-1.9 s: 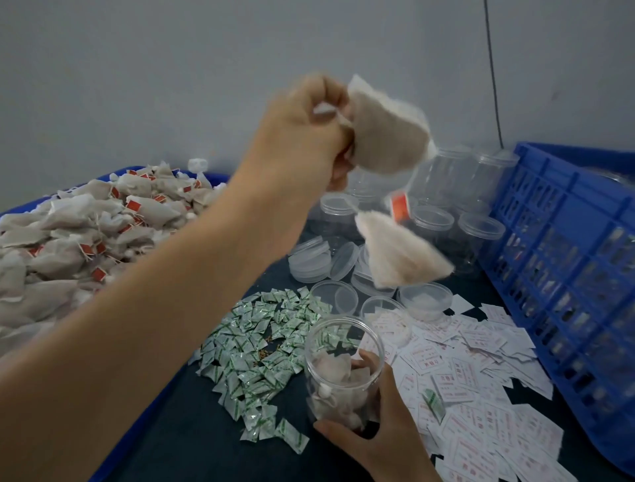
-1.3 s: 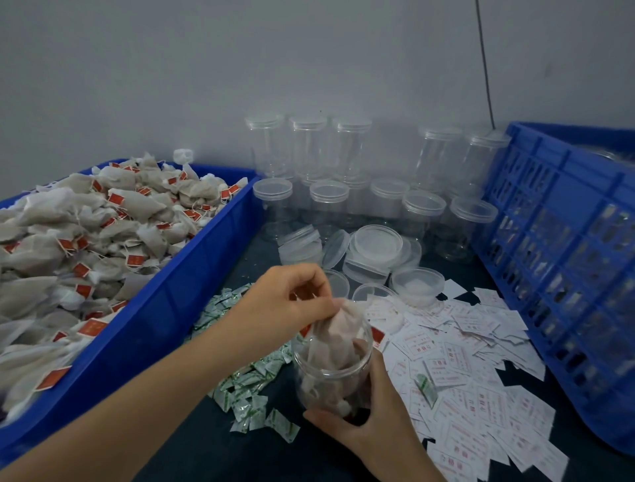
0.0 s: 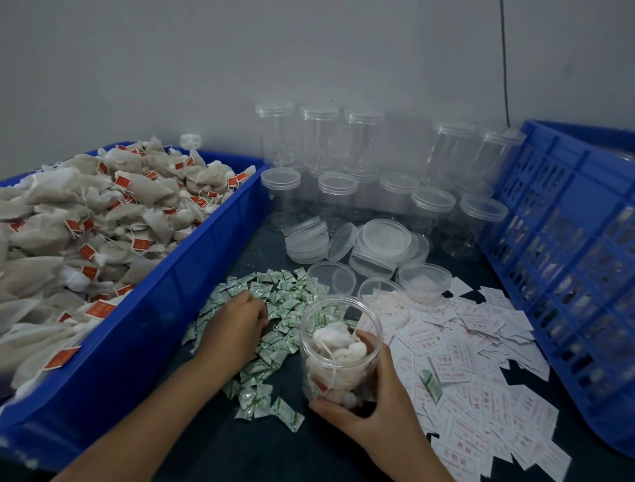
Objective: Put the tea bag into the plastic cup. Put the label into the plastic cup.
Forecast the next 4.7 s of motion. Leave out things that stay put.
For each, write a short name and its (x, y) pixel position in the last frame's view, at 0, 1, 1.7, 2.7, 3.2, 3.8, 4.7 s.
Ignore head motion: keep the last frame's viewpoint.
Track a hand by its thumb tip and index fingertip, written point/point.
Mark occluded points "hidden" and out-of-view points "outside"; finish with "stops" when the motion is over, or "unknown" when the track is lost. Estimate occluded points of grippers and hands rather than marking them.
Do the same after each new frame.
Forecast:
clear plastic cup: (340, 353) (340, 353) (349, 348) (336, 348) (331, 347) (476, 226) outside
white printed label: hidden hidden hidden (385, 306) (336, 344) (442, 249) outside
small green sachet: hidden (264, 294) hidden (339, 355) hidden hidden hidden
left hand: (268, 313)/(265, 316) (267, 294)/(257, 305) (384, 359)/(351, 288) (380, 371)/(332, 300) (374, 365)/(332, 299) (534, 304)/(455, 217) outside
right hand: (309, 413)/(348, 331) (309, 410)/(345, 330) (387, 335)/(386, 320) (390, 308)/(395, 307) (339, 338)/(338, 318) (450, 249)/(435, 164) outside

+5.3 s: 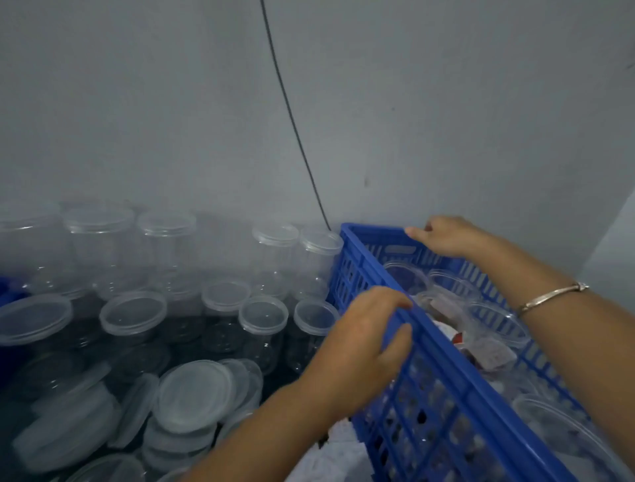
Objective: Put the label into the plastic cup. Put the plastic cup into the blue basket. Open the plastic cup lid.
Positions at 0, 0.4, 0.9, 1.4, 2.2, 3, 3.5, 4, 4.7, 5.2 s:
clear plastic cup: (275, 261) (275, 261) (263, 255) outside outside outside outside outside outside outside
clear plastic lid: (275, 234) (275, 234) (263, 225) outside outside outside outside outside (270, 433) (270, 433)
left hand: (414, 321)/(425, 311) (207, 299)/(221, 287) (211, 347)/(217, 327) outside/(69, 458) outside outside outside outside outside outside
right hand: (406, 228)/(428, 241) (247, 229)/(275, 225) (237, 245)/(271, 207) outside/(123, 436) outside unknown

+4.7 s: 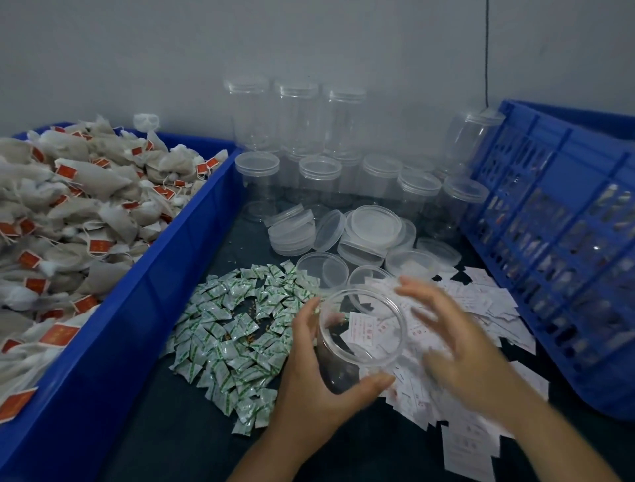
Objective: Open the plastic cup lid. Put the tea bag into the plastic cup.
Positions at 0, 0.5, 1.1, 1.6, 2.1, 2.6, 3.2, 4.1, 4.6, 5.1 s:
clear plastic cup: (359, 348) (340, 356) (342, 355) (341, 356) (341, 358) (342, 356) (340, 357) (338, 361) (338, 358) (338, 355)
tea bag with red tag: hidden hidden hidden (316, 232) (337, 373) (336, 374) (334, 374) (336, 387) hidden hidden
tea bag with red tag: hidden hidden hidden hidden hidden hidden hidden (333, 332) (331, 346) (330, 359)
left hand: (394, 389)/(327, 291) (277, 220)/(263, 161) (136, 253)/(127, 225) (308, 246)/(335, 228) (118, 255)/(123, 217) (127, 227)/(132, 222) (152, 258)/(158, 251) (257, 306)/(322, 288) (154, 235)/(161, 224) (146, 180)/(183, 154)
right hand: (405, 358)/(389, 299) (305, 418)/(349, 317) (297, 431)/(339, 324) (306, 431)/(349, 317) (306, 433)/(340, 328) (305, 433)/(339, 330) (305, 431)/(348, 324) (300, 423)/(344, 323) unknown

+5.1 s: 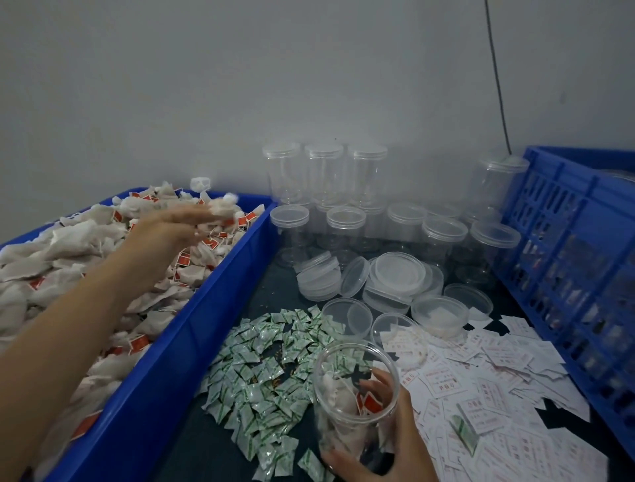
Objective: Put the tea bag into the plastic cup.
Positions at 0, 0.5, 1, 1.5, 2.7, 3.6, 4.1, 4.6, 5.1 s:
tea bag with red tag: (220, 209) (351, 423) (355, 426) (354, 426) hidden hidden hidden hidden hidden
tea bag with red tag: hidden hidden hidden (248, 216) (356, 406) hidden hidden hidden hidden
tea bag with red tag: hidden hidden hidden hidden (176, 272) (351, 397) (351, 397) (352, 395) (363, 401)
left hand: (195, 239)/(224, 218) (239, 270)/(268, 265) (193, 299)/(195, 289) (246, 223)/(256, 205) (184, 285)/(183, 290) (290, 350)/(288, 338) (294, 345)/(300, 331) (333, 331)/(334, 317) (405, 428)/(391, 366)
right hand: outside/(332, 399) (315, 479)/(361, 374) (317, 469)/(364, 371) (318, 469)/(366, 373) (318, 475)/(364, 373) (316, 478)/(363, 372) (317, 478)/(364, 373) (317, 469)/(361, 370) (445, 386)/(451, 377)

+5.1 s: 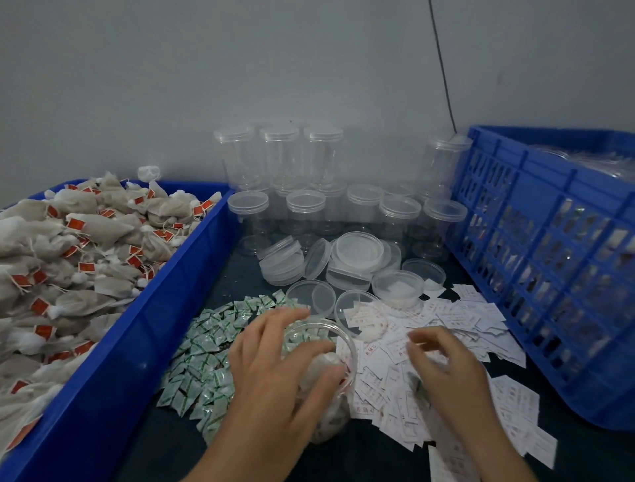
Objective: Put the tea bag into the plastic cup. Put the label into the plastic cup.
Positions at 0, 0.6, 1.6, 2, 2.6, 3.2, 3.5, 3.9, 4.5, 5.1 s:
clear plastic cup: (317, 378) (316, 375) (316, 375) (317, 358) (606, 92) (530, 123) (531, 160) hidden hidden hidden
clear plastic cup: (443, 168) (443, 168) (443, 168) (443, 168) (443, 168) (443, 168) (443, 168) (443, 168) (444, 166) (349, 182)
clear plastic lid: (449, 142) (449, 142) (449, 142) (449, 142) (449, 142) (449, 142) (449, 142) (449, 142) (451, 142) (350, 149)
white printed label: (409, 340) (404, 344) (313, 357) (322, 362) (629, 80) (534, 124) hidden hidden hidden hidden
tea bag with red tag: (321, 370) (312, 373) hidden hidden (589, 90) hidden hidden hidden hidden hidden
left hand: (361, 389)/(348, 335) (355, 390)/(305, 328) (348, 382)/(303, 330) (366, 378)/(296, 295) outside/(560, 5) outside (613, 192)/(615, 220) (550, 200)/(546, 157) (368, 194)/(367, 176) (369, 207)/(325, 164)
right hand: (403, 351)/(408, 342) (395, 356)/(415, 349) (309, 359)/(329, 352) (296, 416)/(301, 298) (628, 5)/(575, 13) (512, 109)/(552, 89) (495, 138)/(517, 151) (467, 113)/(486, 108) (420, 143)/(446, 132) (322, 159)/(360, 154)

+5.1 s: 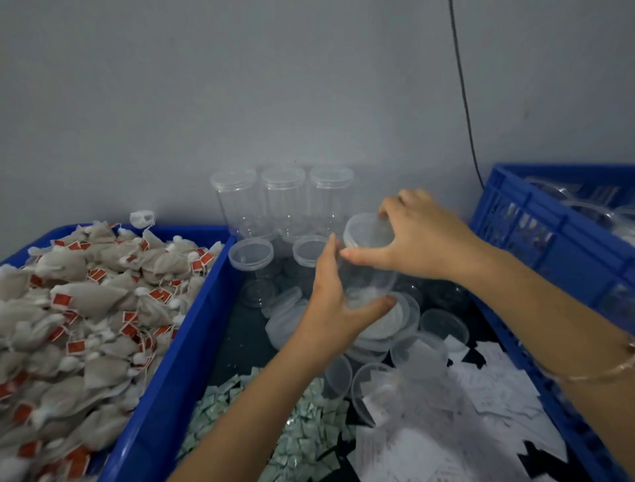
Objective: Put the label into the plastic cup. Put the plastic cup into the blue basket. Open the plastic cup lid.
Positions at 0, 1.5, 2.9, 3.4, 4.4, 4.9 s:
clear plastic cup: (369, 263) (289, 435) outside outside stops
clear plastic lid: (371, 233) (342, 481) (433, 352) stops
left hand: (394, 300)/(340, 236) outside/(312, 403) outside/(335, 428) (147, 339)/(157, 316) (234, 365)/(240, 342) (219, 328)/(230, 317)
right hand: (340, 251)/(379, 224) outside/(315, 406) outside/(354, 436) outside/(344, 440) outside/(338, 454) outside/(334, 449)

